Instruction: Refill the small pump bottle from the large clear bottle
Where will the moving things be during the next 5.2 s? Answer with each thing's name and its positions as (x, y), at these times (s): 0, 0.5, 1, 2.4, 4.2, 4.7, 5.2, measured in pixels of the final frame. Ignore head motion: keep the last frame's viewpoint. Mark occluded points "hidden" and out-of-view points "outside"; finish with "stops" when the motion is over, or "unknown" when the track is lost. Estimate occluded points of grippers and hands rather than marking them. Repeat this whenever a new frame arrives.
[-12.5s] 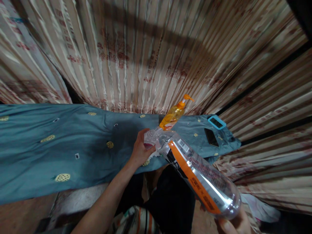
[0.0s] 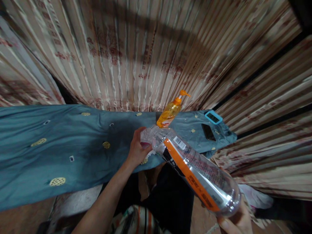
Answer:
large clear bottle with orange and black label: (196, 172) (197, 172) (197, 172) (196, 171) hidden (199, 164) (197, 163)

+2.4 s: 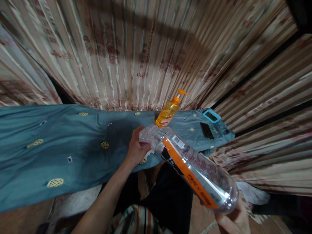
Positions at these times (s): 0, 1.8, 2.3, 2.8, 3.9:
large clear bottle with orange and black label: (195, 170) hidden (198, 162) stops

